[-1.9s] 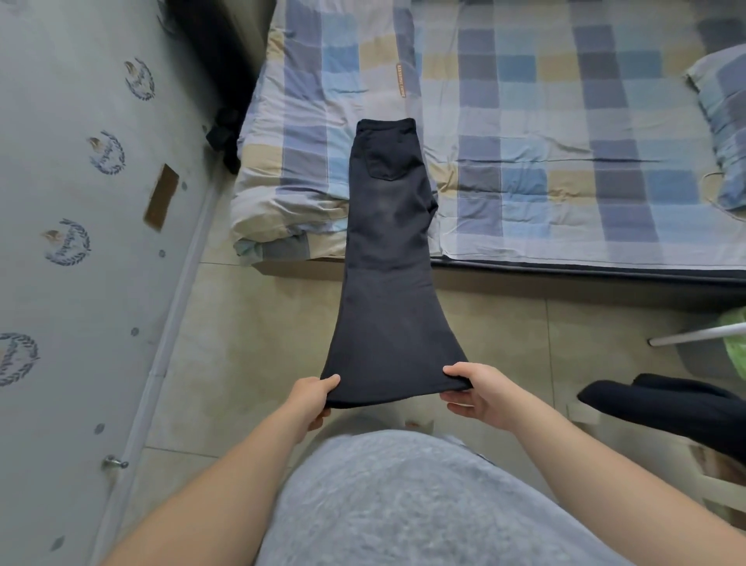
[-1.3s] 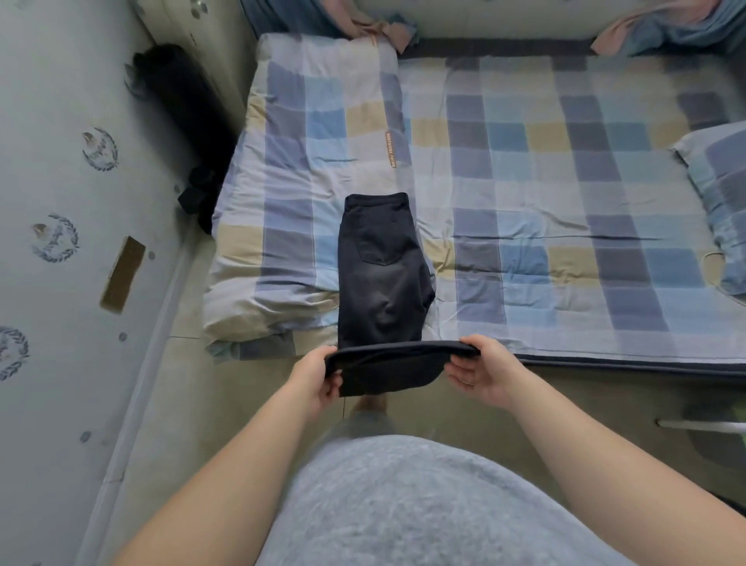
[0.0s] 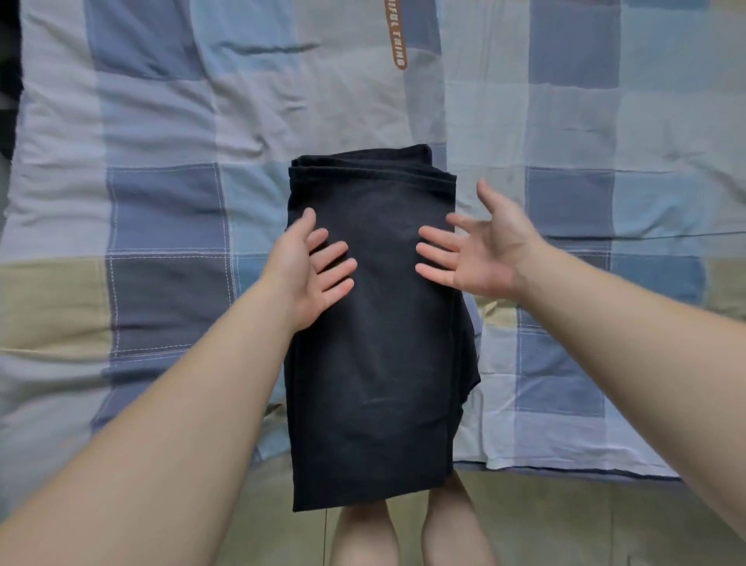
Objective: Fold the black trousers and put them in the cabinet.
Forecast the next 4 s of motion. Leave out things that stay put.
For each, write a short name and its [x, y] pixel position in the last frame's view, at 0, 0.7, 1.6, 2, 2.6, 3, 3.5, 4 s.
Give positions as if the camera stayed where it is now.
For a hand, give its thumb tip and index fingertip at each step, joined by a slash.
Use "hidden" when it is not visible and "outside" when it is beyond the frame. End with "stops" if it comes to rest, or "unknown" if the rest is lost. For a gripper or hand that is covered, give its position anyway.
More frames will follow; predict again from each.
black trousers: [375, 333] [375, 318] [386, 368] [386, 428] [373, 345] [385, 297] [382, 297] [388, 299]
left hand: [315, 211]/[333, 233] [304, 465]/[301, 476] [339, 517]/[332, 509] outside/[259, 529] [218, 321]/[279, 324] [357, 282]/[314, 233] [372, 312]/[339, 255] [348, 279]/[291, 269]
right hand: [471, 182]/[444, 217] [462, 429]/[455, 431] [458, 532]/[459, 518] outside/[482, 560] [512, 289]/[472, 292] [401, 267]/[438, 237] [403, 307]/[423, 255] [422, 285]/[441, 272]

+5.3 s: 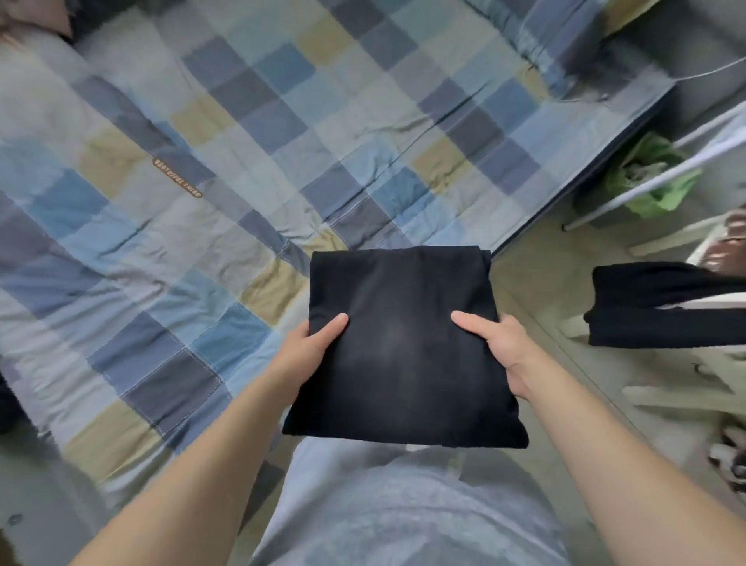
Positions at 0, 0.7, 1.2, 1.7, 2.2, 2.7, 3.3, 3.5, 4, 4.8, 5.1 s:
black trousers: [402, 347] outside outside outside outside outside outside outside stops
left hand: [346, 314]/[344, 322] outside outside outside outside outside outside outside outside outside outside
right hand: [450, 318]/[457, 313] outside outside outside outside outside outside outside outside outside outside

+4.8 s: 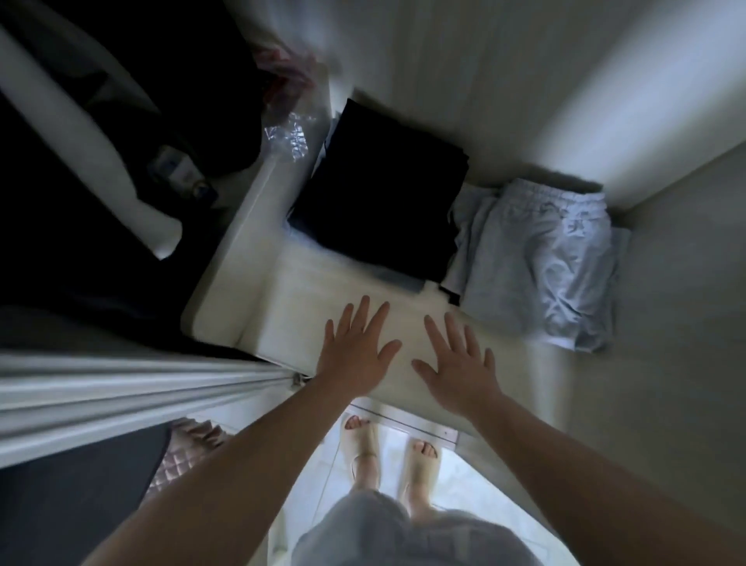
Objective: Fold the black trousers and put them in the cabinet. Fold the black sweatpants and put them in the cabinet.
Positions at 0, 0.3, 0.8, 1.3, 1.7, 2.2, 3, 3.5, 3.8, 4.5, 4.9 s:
black sweatpants with white drawstring: outside outside outside outside [211, 550] outside outside hidden hidden outside outside
left hand: [394, 337]/[383, 300] [411, 375]/[389, 319] outside outside outside unknown
right hand: [413, 359]/[429, 316] [431, 403]/[454, 350] outside outside outside outside unknown

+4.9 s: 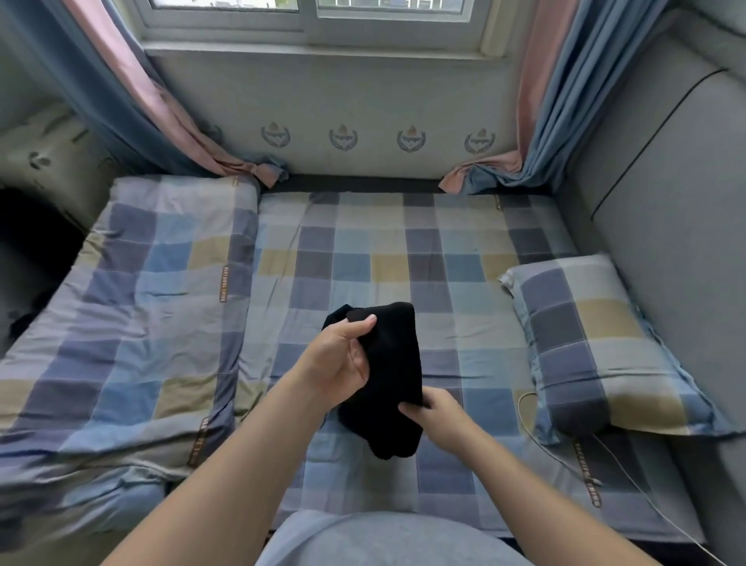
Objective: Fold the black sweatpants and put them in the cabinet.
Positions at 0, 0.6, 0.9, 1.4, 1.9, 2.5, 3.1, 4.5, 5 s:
black sweatpants with white drawstring: [385, 379] [413, 387] [431, 376] [434, 354] [465, 349] [430, 371] [460, 399] [439, 392] [398, 403]
left hand: [378, 323]/[394, 318] [437, 366]/[418, 310] [447, 331]/[454, 319] [434, 252]/[443, 246] [480, 379]/[477, 374] [437, 278]/[443, 267] [481, 382]/[477, 350] [410, 280]/[419, 281] [409, 307]/[438, 300]
right hand: [400, 402]/[392, 403] [439, 325]/[425, 326] [453, 304]/[453, 279] [428, 314]/[414, 301] [482, 215]/[467, 223] [410, 396]/[403, 376] [474, 257]/[458, 273] [462, 302]/[466, 298] [429, 322]/[431, 284]

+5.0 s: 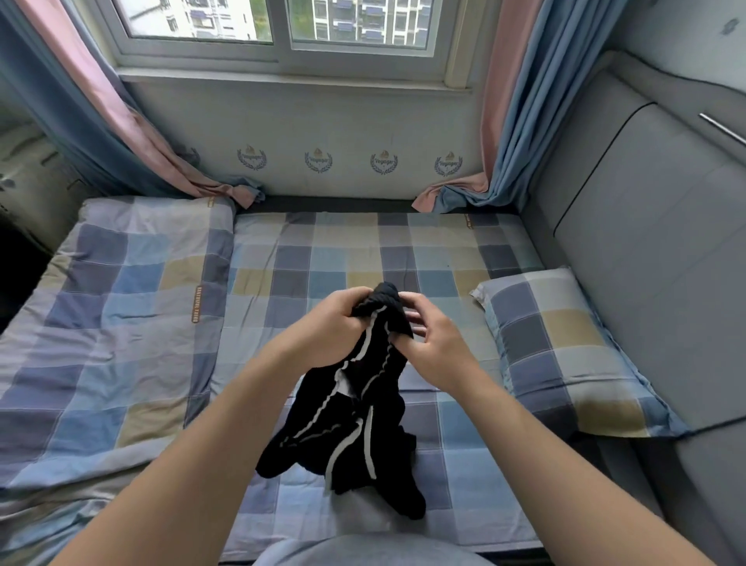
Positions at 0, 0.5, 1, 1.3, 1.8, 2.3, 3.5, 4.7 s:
black sweatpants with white drawstring: [356, 408] [379, 404] [368, 436] [362, 438] [358, 439] [359, 444] [356, 328] outside
left hand: [367, 316]/[394, 309] [307, 370]/[319, 360] [352, 352]/[354, 338] [351, 345]/[361, 331] [252, 393]/[261, 391] [264, 410]/[275, 411] [253, 214]/[255, 225] unknown
right hand: [387, 330]/[388, 295] [464, 315]/[442, 292] [413, 410]/[416, 375] [383, 379]/[380, 381] [483, 386]/[472, 377] [472, 396]/[463, 389] [473, 213]/[480, 211] unknown

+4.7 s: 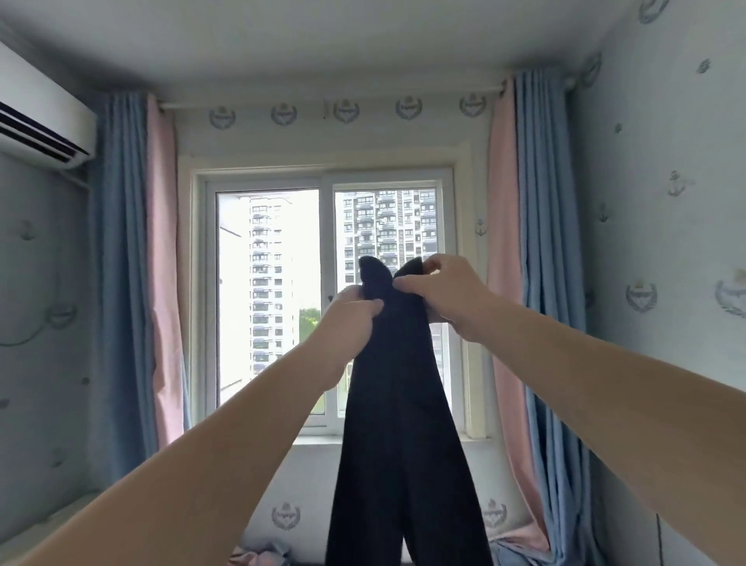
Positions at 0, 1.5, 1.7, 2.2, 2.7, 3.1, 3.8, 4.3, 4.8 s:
black sweatpants with white drawstring: [400, 438] outside outside hidden hidden hidden outside outside outside
left hand: [380, 306]/[387, 298] [90, 328]/[99, 318] outside unknown
right hand: [396, 288]/[408, 286] [190, 317]/[219, 307] [108, 326]/[146, 309] unknown

